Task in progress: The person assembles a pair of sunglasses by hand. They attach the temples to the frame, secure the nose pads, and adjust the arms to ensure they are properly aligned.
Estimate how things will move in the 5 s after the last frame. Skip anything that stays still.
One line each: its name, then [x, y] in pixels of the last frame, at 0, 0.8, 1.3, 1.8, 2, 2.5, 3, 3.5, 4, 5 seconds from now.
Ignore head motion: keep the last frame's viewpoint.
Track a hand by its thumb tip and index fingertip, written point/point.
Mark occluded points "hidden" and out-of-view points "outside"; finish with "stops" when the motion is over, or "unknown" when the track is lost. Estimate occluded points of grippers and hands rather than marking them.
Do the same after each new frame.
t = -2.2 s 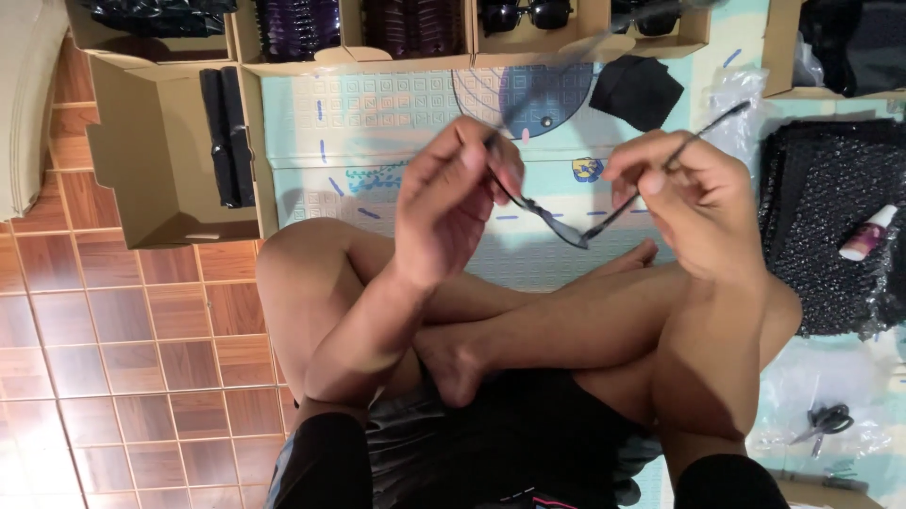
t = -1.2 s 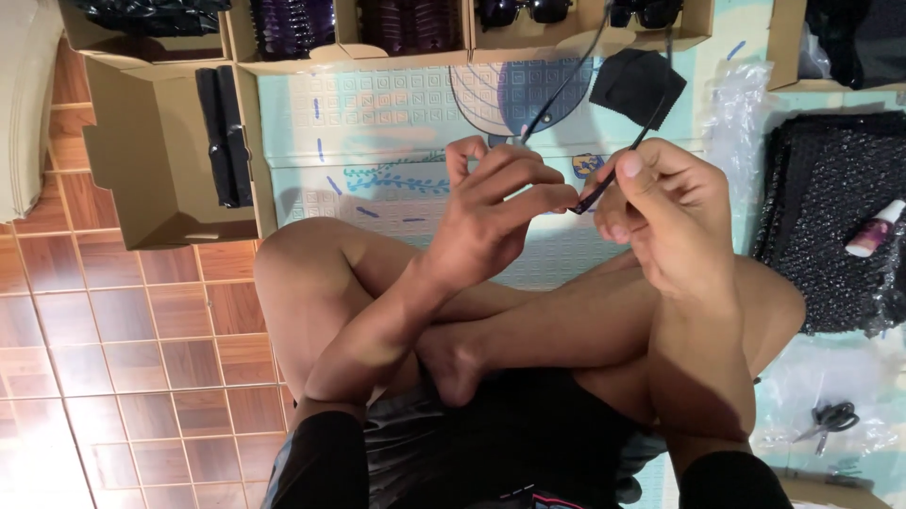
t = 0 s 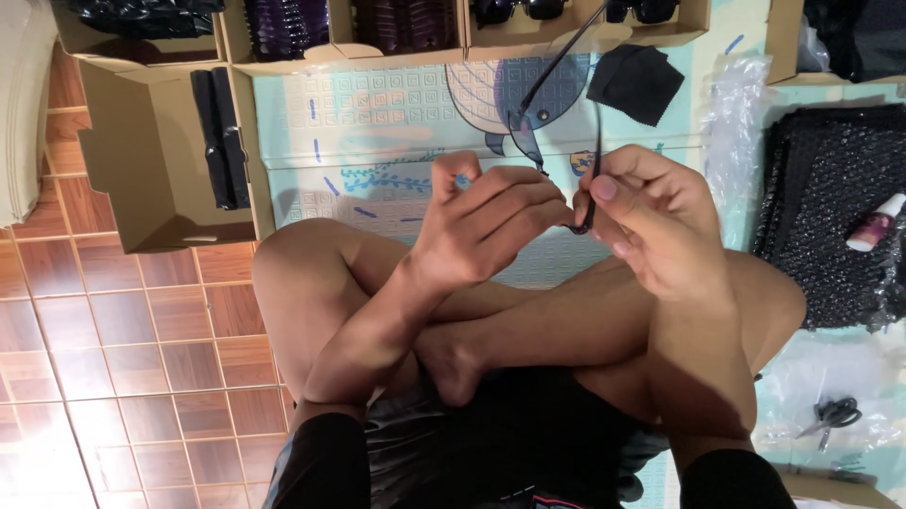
thin-framed tinted sunglasses: [545, 170] [543, 167] [542, 166] [537, 160] [573, 117] [598, 238] [554, 182] [527, 164] [523, 166] [479, 130]
small glue bottle with white cap: [876, 223] [876, 223] [876, 223] [876, 223] [876, 223] [876, 223] [876, 223] [876, 223] [869, 220] [652, 175]
left hand: [552, 202]/[564, 215] [543, 199]/[562, 212] [553, 207]/[562, 221] [532, 189]/[566, 203] [507, 168]/[555, 173] [507, 152]/[533, 169] [531, 178]/[554, 195] [519, 167]/[527, 164] [509, 150]/[504, 157] [475, 149]/[477, 140]
right hand: [600, 184]/[587, 188] [601, 182]/[594, 182] [599, 188]/[591, 191] [605, 182]/[608, 173] [626, 167]/[625, 162] [642, 140]/[625, 143] [645, 149]/[640, 144] [736, 124]/[730, 108] [899, 204]/outside [604, 182]/[619, 116]

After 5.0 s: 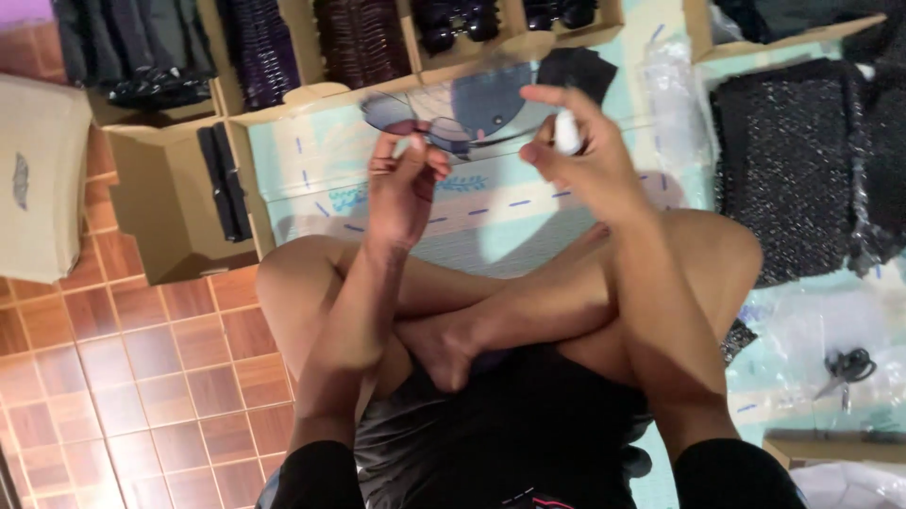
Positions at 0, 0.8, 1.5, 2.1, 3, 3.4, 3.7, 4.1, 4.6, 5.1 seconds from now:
thin-framed tinted sunglasses: [422, 127] [475, 168] [462, 156] [474, 168] [477, 167] [471, 165] [409, 128] [432, 140] [481, 173] [436, 145]
small glue bottle with white cap: [566, 136] [554, 113] [509, 141] [502, 142] [503, 138] [499, 139] [546, 107] [507, 116] [496, 142] [473, 177]
left hand: [422, 143]/[423, 136] [474, 173]/[484, 138] [460, 157]/[452, 117] [472, 169]/[479, 131] [476, 171]/[480, 133] [470, 164]/[470, 125] [408, 133]/[407, 94] [426, 140]/[431, 106] [478, 174]/[478, 136] [435, 144]/[430, 120]
right hand: [526, 148]/[530, 93] [522, 106]/[525, 99] [510, 115]/[494, 148] [496, 118]/[490, 152] [499, 111]/[491, 148] [499, 111]/[487, 145] [528, 115]/[513, 113] [502, 106]/[504, 127] [493, 123]/[488, 169] [459, 154]/[483, 196]

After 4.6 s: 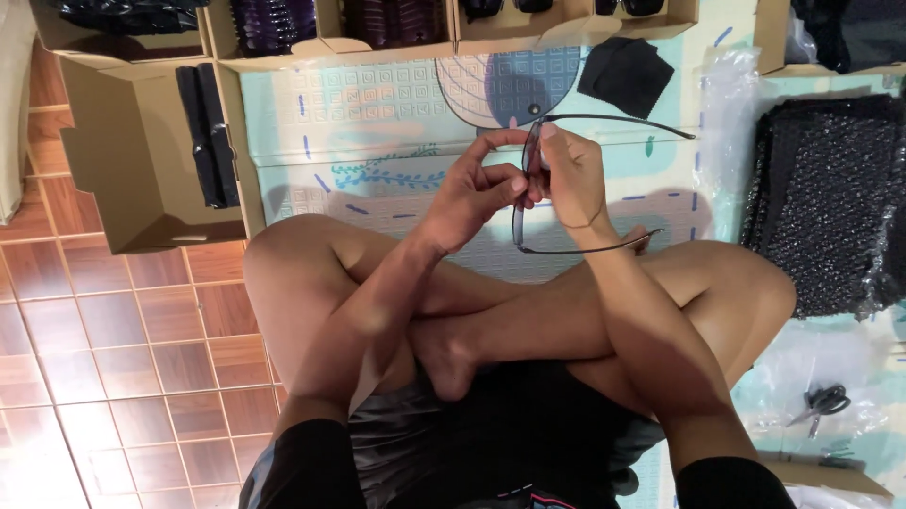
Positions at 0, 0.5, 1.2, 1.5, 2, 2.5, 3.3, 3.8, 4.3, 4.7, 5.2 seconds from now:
thin-framed tinted sunglasses: [525, 181] [479, 142] [490, 144] [489, 146] [476, 140] [456, 132] [480, 144] [482, 148] [511, 179] [507, 180] [511, 186]
small glue bottle with white cap: [546, 148] [518, 186] [528, 169] [532, 162] [539, 150] [524, 169] hidden hidden [553, 151] stops
left hand: [524, 184]/[526, 136] [479, 141]/[475, 111] [489, 147]/[481, 112] [490, 148]/[482, 114] [459, 132]/[458, 107] [474, 144]/[437, 124] [494, 152]/[463, 151] [482, 147]/[456, 145] [517, 187]/[490, 183] stops
right hand: [547, 125]/[530, 175] [506, 158]/[523, 209] [496, 166]/[508, 192] [507, 163]/[510, 191] [551, 114]/[524, 159] [521, 131]/[512, 181] [513, 151]/[516, 191] [501, 161]/[506, 161] [533, 128]/[537, 135] [523, 135]/[548, 141] [536, 125]/[557, 135]

